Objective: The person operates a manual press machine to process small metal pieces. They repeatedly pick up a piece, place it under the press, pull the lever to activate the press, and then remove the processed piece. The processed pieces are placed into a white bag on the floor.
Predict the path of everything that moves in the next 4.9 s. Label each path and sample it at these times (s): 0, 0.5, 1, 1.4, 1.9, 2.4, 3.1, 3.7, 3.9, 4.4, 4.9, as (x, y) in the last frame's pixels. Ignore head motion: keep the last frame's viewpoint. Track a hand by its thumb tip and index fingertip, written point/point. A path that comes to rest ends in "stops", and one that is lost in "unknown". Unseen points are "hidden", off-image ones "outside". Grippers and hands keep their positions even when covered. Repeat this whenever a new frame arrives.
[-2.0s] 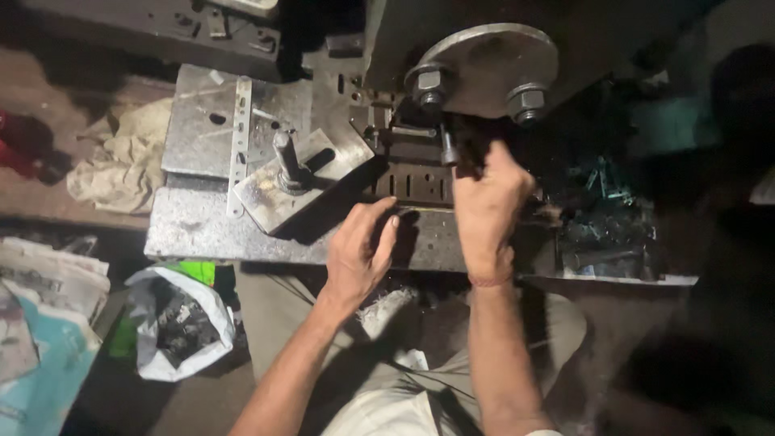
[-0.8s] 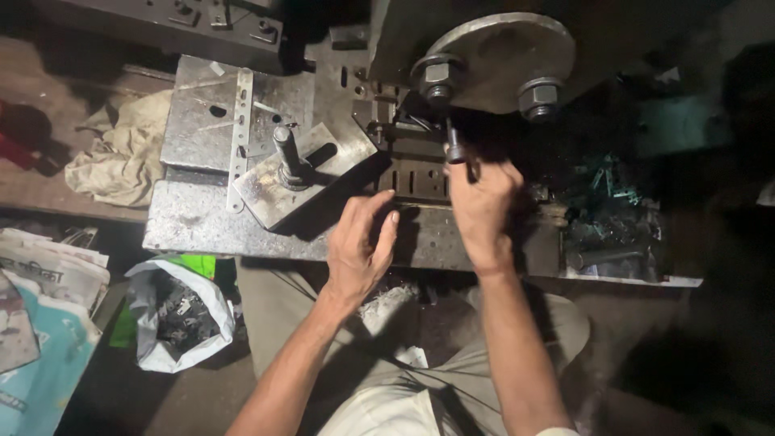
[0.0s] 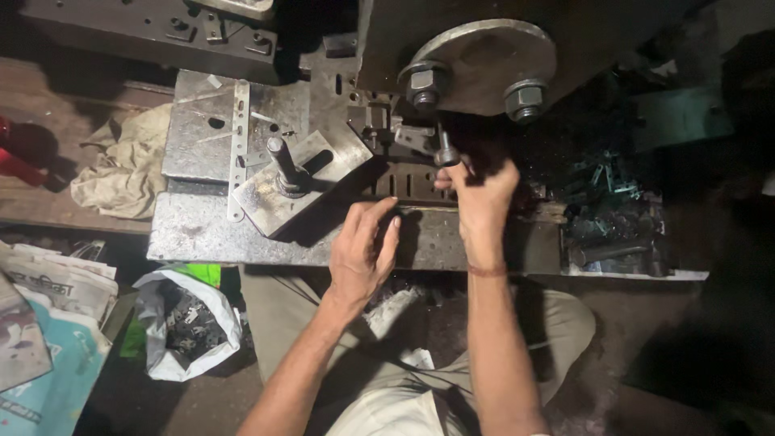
small perforated metal strip: hidden hidden hidden hidden (474, 192) (475, 191) (461, 212) (458, 176) (435, 148) (431, 168) (416, 194)
left hand: (398, 221)/(392, 199) (406, 209)/(411, 158) (388, 198)/(407, 139) (390, 235)/(405, 205) (389, 250)/(398, 232) (389, 253)/(397, 231) (460, 210)/(458, 200) (414, 228)/(400, 193) (402, 218)/(390, 186) (386, 213)/(375, 191) (404, 197)/(385, 164)
right hand: (449, 158)/(459, 152) (435, 139)/(439, 136) (420, 124)/(438, 131) (492, 200)/(511, 191) (469, 194)/(483, 193) (478, 198)/(488, 198) (465, 227)/(472, 219) (455, 187)/(461, 179) (452, 158)/(454, 150) (458, 186)/(459, 177) (442, 198)/(449, 189)

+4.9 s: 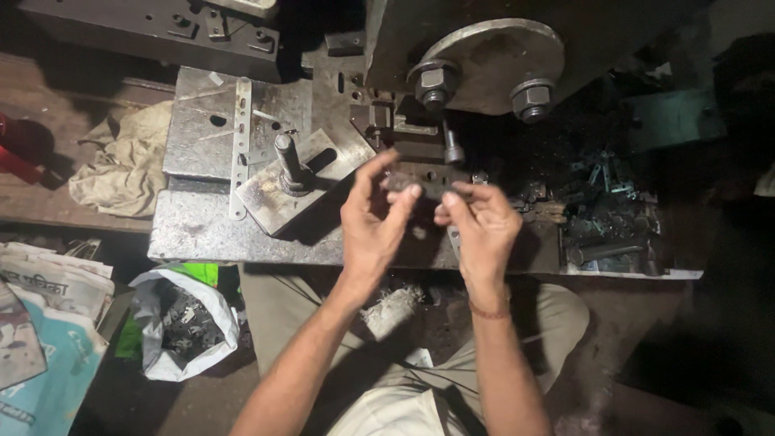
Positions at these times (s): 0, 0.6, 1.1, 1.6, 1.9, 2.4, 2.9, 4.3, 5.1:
small perforated metal strip: (426, 189) (421, 139) (418, 129) hidden hidden hidden hidden hidden hidden
small perforated metal strip: (455, 240) (455, 240) (455, 240) (455, 240) (457, 236) (428, 256) (420, 270) (443, 161) (411, 147)
left hand: (415, 191)/(395, 159) (419, 203)/(419, 160) (405, 194)/(418, 140) (403, 236)/(413, 210) (395, 248)/(404, 229) (424, 259)/(416, 233) (414, 266)/(408, 240) (396, 238)/(389, 211) (393, 237)/(387, 213)
right hand: (451, 194)/(458, 185) (455, 147)/(482, 141) (436, 128)/(458, 128) (466, 233)/(479, 217) (452, 245)/(462, 241) (430, 273)/(438, 266) (427, 285)/(428, 273) (456, 170)/(457, 172) (416, 160)/(422, 155)

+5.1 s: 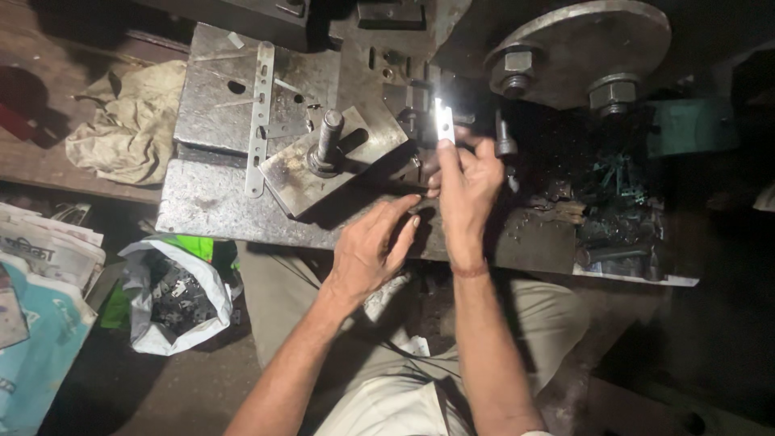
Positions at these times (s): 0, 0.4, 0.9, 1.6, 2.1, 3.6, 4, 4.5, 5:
small perforated metal strip: (444, 128) (452, 133) (447, 147) (455, 178) (460, 208) (442, 132) (444, 110) hidden hidden
left hand: (416, 223)/(413, 197) (413, 220)/(412, 196) (404, 223)/(401, 207) (395, 214)/(389, 198) (379, 201)/(388, 179) (438, 193)/(445, 148) (421, 178)/(444, 118) (417, 220)/(447, 191) (419, 234)/(436, 215)
right hand: (444, 142)/(449, 137) (454, 151)/(456, 146) (451, 165)/(447, 156) (462, 199)/(456, 191) (470, 221)/(465, 211) (471, 132)/(496, 128) (460, 106)/(477, 114) (532, 208)/(558, 200) (487, 196)/(511, 194)

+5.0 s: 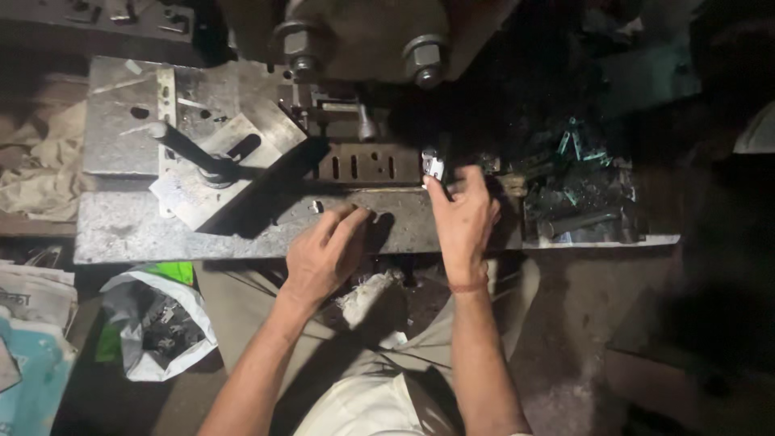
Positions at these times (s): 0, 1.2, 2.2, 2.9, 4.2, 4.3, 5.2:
small perforated metal strip: (434, 167) (386, 222) (390, 130) (365, 106) (358, 106) stops
left hand: (357, 232)/(363, 210) (396, 231)/(386, 194) (349, 211)/(336, 183) (332, 164)/(326, 138) (345, 173)/(349, 116) (341, 168)/(338, 107) (347, 170)/(346, 111)
right hand: (430, 183)/(455, 177) (404, 250)/(405, 240) (398, 143)/(404, 144) (397, 128)/(401, 134) (407, 119)/(422, 112) (397, 128)/(408, 117) (396, 124)/(398, 119)

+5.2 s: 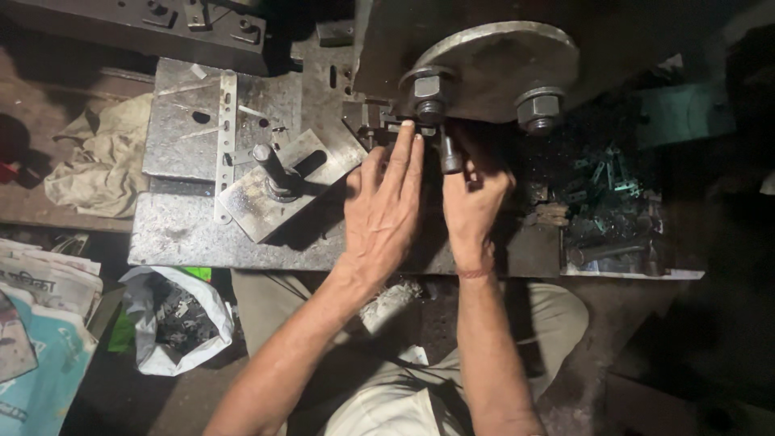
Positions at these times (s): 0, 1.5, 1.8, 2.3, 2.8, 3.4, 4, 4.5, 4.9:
small perforated metal strip: (414, 126) (406, 240) (403, 250) (293, 285) hidden hidden hidden hidden hidden
small perforated metal strip: hidden hidden hidden hidden hidden hidden (453, 234) (455, 153) (452, 164)
left hand: (402, 191)/(413, 136) (356, 275)/(362, 237) (340, 289)/(351, 265) (288, 305)/(283, 287) (198, 330)/(178, 316) (346, 328)/(343, 302) (450, 230)/(449, 214) (393, 227)/(388, 199) (388, 222)/(383, 193)
right hand: (451, 149)/(453, 145) (420, 260)/(421, 252) (409, 271)/(410, 265) (352, 317)/(351, 302) (473, 192)/(483, 184) (504, 180)/(506, 177) (458, 253)/(456, 245) (467, 149)/(477, 138) (463, 155)/(467, 160)

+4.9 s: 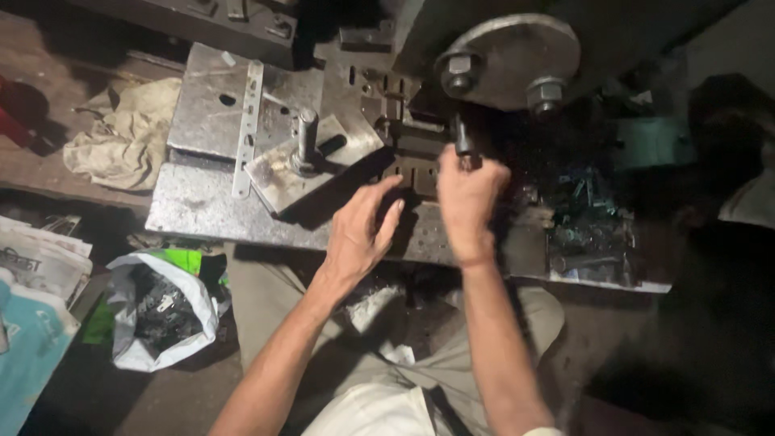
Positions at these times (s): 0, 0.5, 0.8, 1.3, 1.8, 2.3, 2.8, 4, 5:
small perforated metal strip: (455, 161) (451, 173) (420, 136) (414, 122) (418, 119) (422, 120) (385, 175) hidden hidden
small perforated metal strip: hidden hidden hidden hidden hidden hidden hidden (469, 192) (505, 216)
left hand: (399, 207)/(396, 179) (390, 199)/(384, 182) (408, 204)/(412, 168) (403, 186)/(422, 146) (396, 179)/(410, 124) (396, 187)/(414, 127) (367, 218)/(378, 190) (197, 315)/(176, 309) (375, 277)/(364, 245)
right hand: (467, 151)/(470, 156) (467, 178)/(468, 178) (449, 153)/(452, 143) (443, 132)/(448, 128) (431, 120)/(438, 138) (433, 120)/(452, 116) (477, 239)/(493, 227) (479, 207)/(473, 195) (513, 216)/(518, 213)

